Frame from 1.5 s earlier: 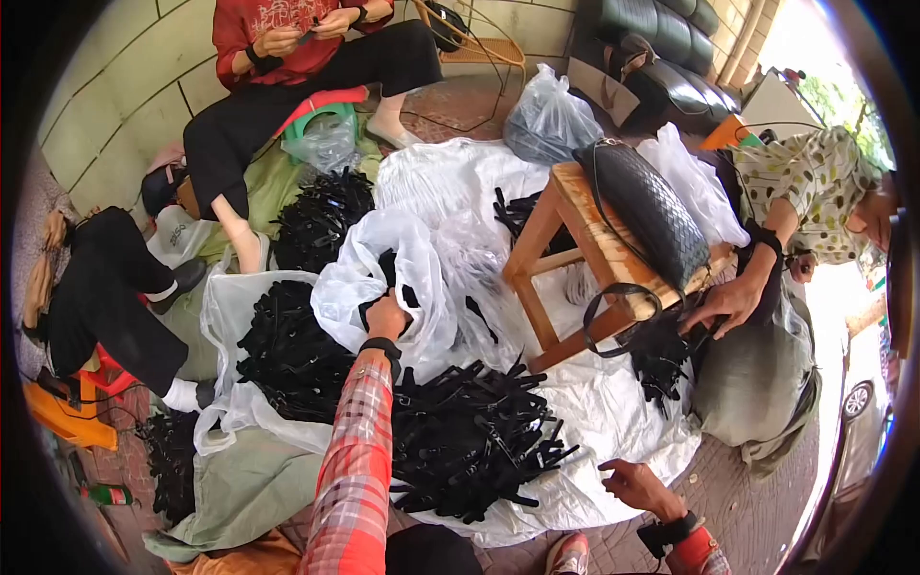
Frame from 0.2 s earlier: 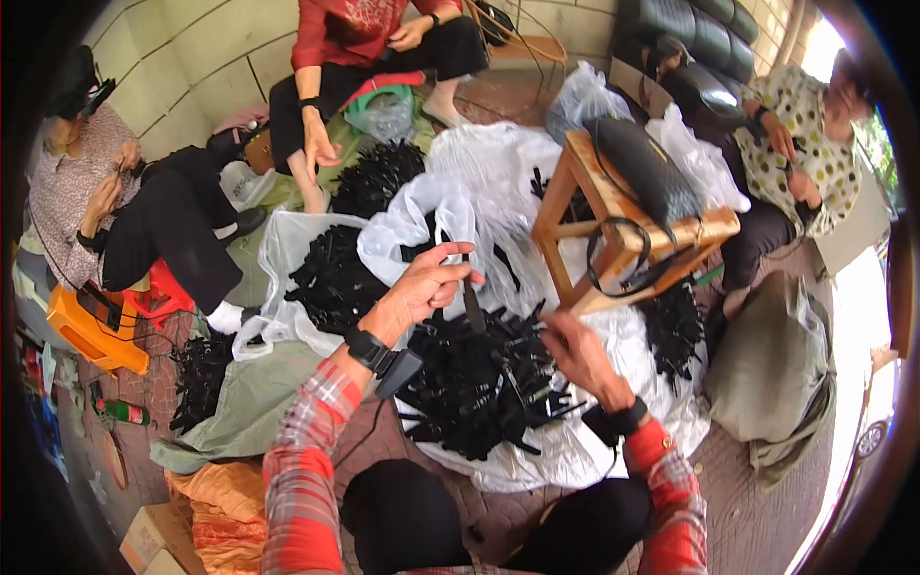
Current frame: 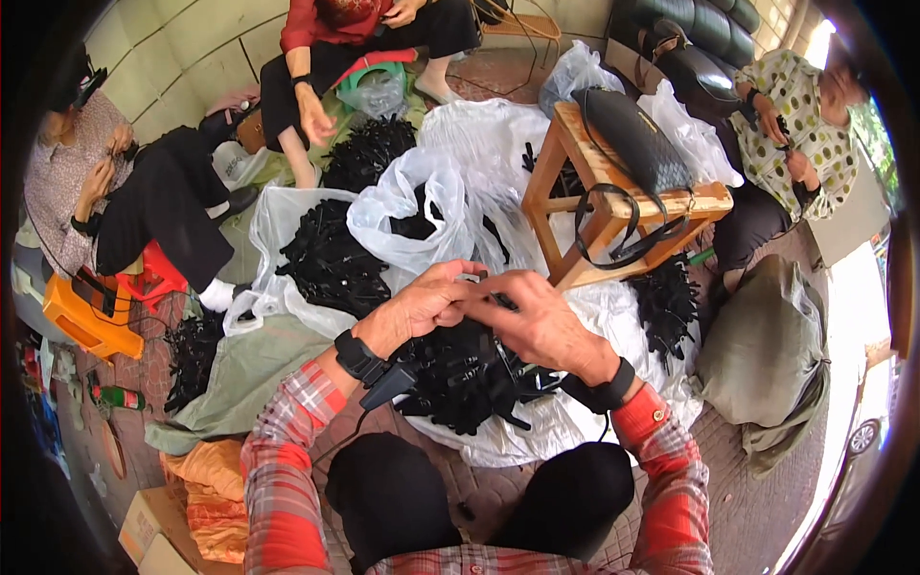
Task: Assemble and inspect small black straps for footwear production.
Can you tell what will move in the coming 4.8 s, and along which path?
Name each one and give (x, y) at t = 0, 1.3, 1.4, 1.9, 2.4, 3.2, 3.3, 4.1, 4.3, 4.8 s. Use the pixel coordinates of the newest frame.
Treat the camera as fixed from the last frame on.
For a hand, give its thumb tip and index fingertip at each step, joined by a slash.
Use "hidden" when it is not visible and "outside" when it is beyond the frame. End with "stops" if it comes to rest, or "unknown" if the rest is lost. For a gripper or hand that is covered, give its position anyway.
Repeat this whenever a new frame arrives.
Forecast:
small black strap: (496, 299) (517, 389) (515, 401) (507, 408) (490, 426) (478, 433) (473, 437) (500, 411) (498, 418) (506, 415)
small metal buckle: hidden (444, 382) (459, 384) (457, 398) (480, 422) (487, 436) (489, 443) (487, 419) (488, 416) (492, 408)
left hand: (481, 285)/(491, 270) (437, 379)/(458, 362) (440, 391)/(463, 375) (451, 402)/(473, 381) (469, 423)/(485, 406) (480, 446)/(488, 421) (478, 447)/(487, 425) (489, 431)/(493, 407) (492, 427)/(493, 403) (503, 425)/(505, 403)
right hand: (510, 324)/(478, 304) (523, 403)/(515, 396) (525, 414)/(517, 405) (515, 423)/(506, 410) (504, 439)/(487, 424) (502, 443)/(494, 445) (499, 444)/(494, 458) (497, 421)/(507, 412) (491, 421)/(506, 413) (507, 407)/(517, 401)

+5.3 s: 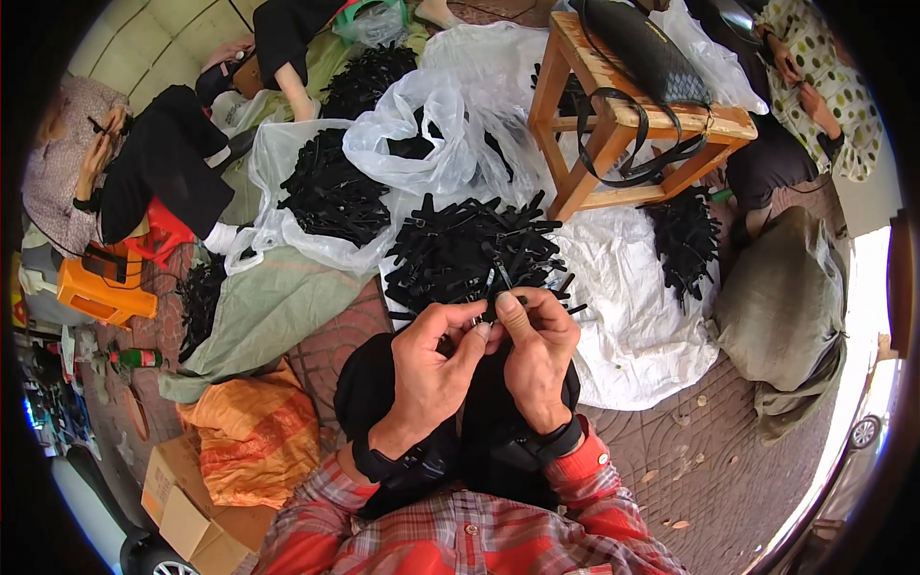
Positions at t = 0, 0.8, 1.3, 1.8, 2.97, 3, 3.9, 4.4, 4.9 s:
small black strap: (492, 309) (502, 317) (500, 320) (480, 332) (484, 337) (480, 335) (460, 334) (478, 343) (480, 335)
small metal buckle: (479, 322) (488, 327) (488, 329) hidden hidden hidden hidden (474, 343) (473, 331)
left hand: (482, 325)/(481, 304) (489, 330)/(490, 322) (487, 333)/(485, 325) (488, 330)/(485, 322) (480, 340)/(482, 331) (479, 340)/(482, 331) (461, 338)/(467, 315) (462, 353)/(468, 330) (462, 337)/(463, 322)
right hand: (502, 299)/(501, 301) (512, 300)/(508, 306) (509, 306)/(505, 312) (487, 334)/(497, 321) (496, 334)/(495, 325) (488, 341)/(493, 326) (480, 357)/(493, 336) (480, 353)/(488, 329) (473, 350)/(489, 326)

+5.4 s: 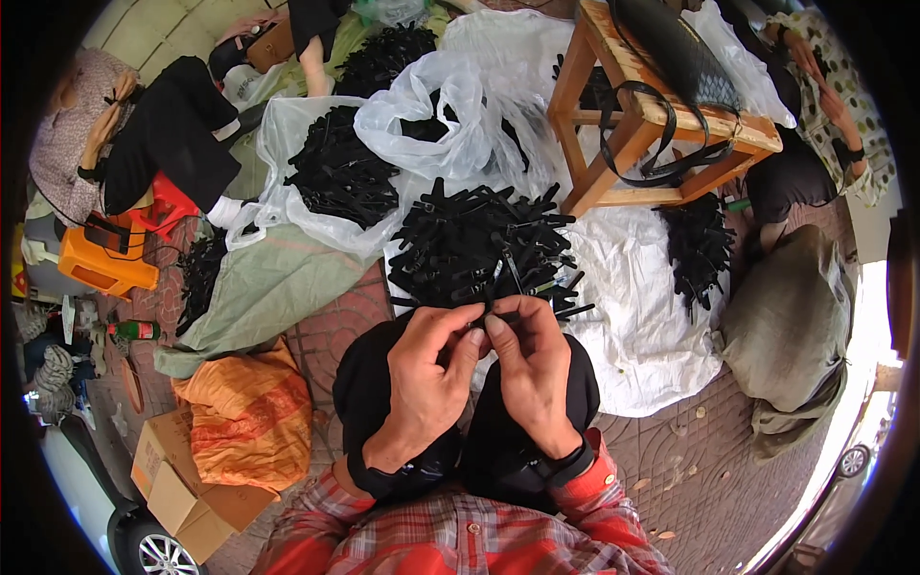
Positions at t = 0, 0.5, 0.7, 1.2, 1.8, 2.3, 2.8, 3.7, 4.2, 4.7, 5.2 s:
small black strap: (486, 315) (479, 320) (484, 324) (483, 324) (486, 326) (473, 333) (476, 328) (469, 349) (460, 352) (448, 343) (445, 320)
small metal buckle: hidden hidden hidden (477, 327) (479, 330) (471, 331) (462, 333) (474, 352) (468, 343) (462, 334) (457, 324)
left hand: (472, 336)/(477, 309) (469, 334)/(476, 307) (474, 330)/(482, 310) (467, 328)/(475, 313) (473, 329)/(479, 314) (467, 326)/(472, 308) (449, 332)/(464, 304) (466, 362)/(471, 338) (464, 372)/(474, 344) (468, 367)/(475, 330) (441, 305)/(444, 306)
right hand: (490, 323)/(498, 304) (480, 323)/(486, 318) (496, 312)/(494, 313) (501, 308)/(491, 312) (502, 313)/(495, 316) (477, 349)/(490, 341) (503, 327)/(515, 309) (488, 349)/(493, 322) (481, 357)/(488, 322) (467, 340)/(460, 359) (459, 332)/(463, 331)

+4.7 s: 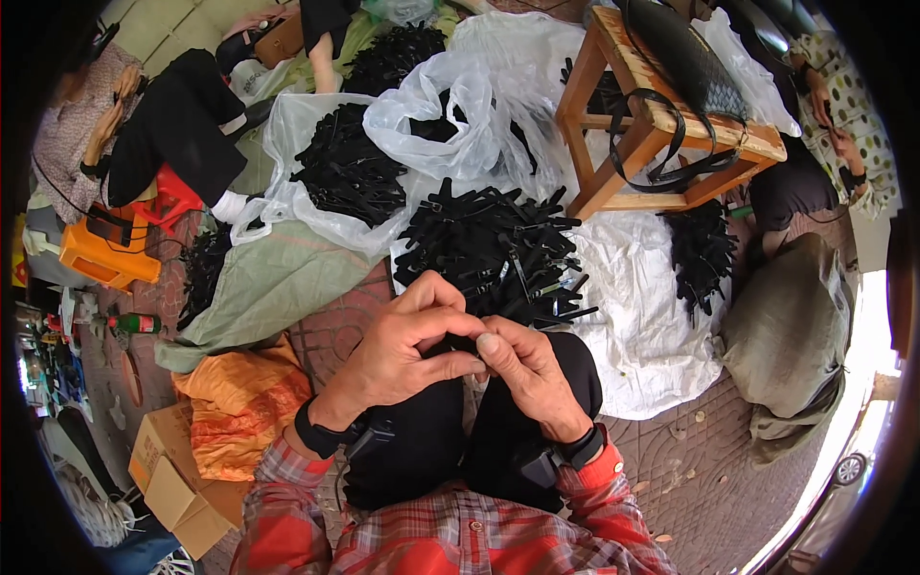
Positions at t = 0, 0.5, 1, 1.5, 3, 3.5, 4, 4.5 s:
small black strap: (460, 342) (456, 319) (327, 187) hidden hidden hidden hidden hidden
small metal buckle: (473, 333) (468, 323) (321, 190) hidden hidden hidden hidden hidden
small black strap: hidden hidden hidden hidden (491, 281) (501, 311) (551, 283) (514, 269)
small metal buckle: hidden hidden hidden hidden hidden hidden (436, 284) (438, 257)
left hand: (479, 366)/(487, 330) (453, 304)/(456, 305) (308, 194)/(312, 189) (381, 131)/(381, 127) (461, 255)/(477, 252) (465, 299)/(490, 287) (437, 261)/(460, 249) (439, 246)/(467, 229)
right hand: (479, 339)/(470, 358) (470, 331)/(473, 330) (503, 332)/(504, 315) (516, 351)/(514, 336) (499, 305)/(498, 257) (504, 339)/(490, 296) (540, 295)/(534, 286) (520, 289)/(506, 265)

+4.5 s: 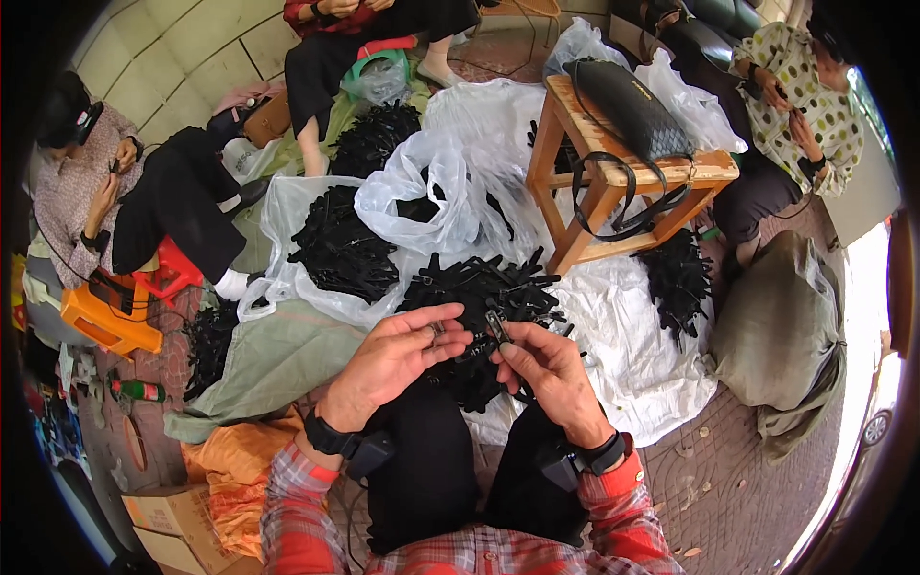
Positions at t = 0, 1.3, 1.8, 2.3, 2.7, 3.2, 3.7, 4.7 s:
small black strap: (500, 333) hidden (445, 371) (478, 347) (481, 345) (478, 346) (476, 348) (444, 355)
small metal buckle: (436, 331) hidden (465, 373) hidden hidden hidden hidden (446, 353)
left hand: (436, 321)/(457, 305) (441, 359)/(442, 345) (465, 383)/(464, 364) (467, 357)/(464, 335) (470, 358)/(466, 339) (468, 358)/(469, 341) (461, 355)/(467, 339) (435, 354)/(451, 338)
right hand: (507, 349)/(493, 331) (469, 365)/(457, 357) (473, 380)/(469, 380) (466, 352)/(488, 328) (476, 346)/(498, 316) (489, 339)/(490, 313) (486, 341)/(493, 320) (477, 370)/(481, 350)

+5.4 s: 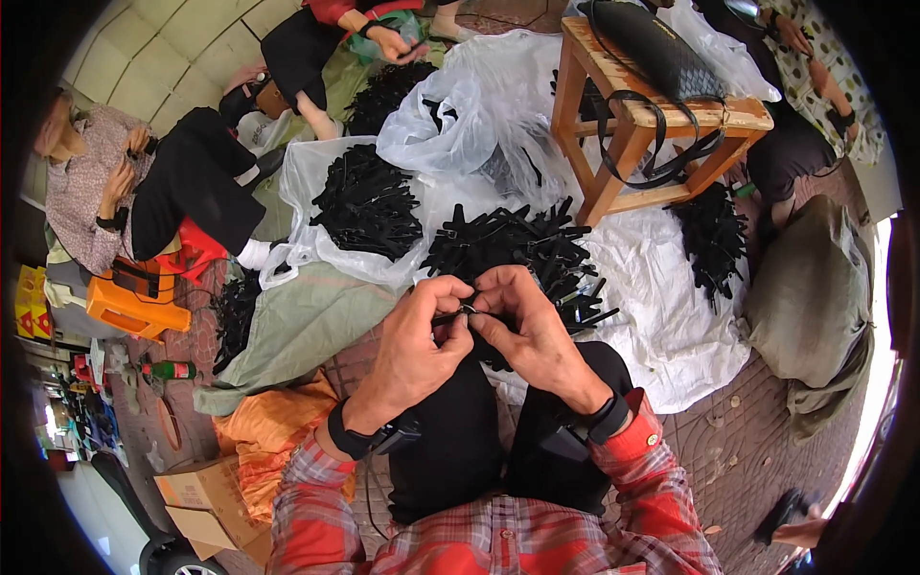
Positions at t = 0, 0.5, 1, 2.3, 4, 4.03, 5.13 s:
small black strap: (463, 310) (458, 309) (476, 312) (472, 329) hidden hidden hidden
small metal buckle: (469, 309) hidden hidden (487, 326) hidden hidden hidden
left hand: (460, 323)/(462, 284) (471, 325)/(465, 309) (484, 329)/(478, 305) (493, 349)/(476, 273) (453, 177)/(454, 177) (462, 179)/(465, 179) (403, 142)/(398, 146)
right hand: (477, 325)/(478, 288) (477, 311)/(454, 298) (486, 303)/(500, 286) (487, 318)/(486, 334) (570, 370)/(565, 346) (571, 370)/(566, 346) (513, 356)/(511, 334)

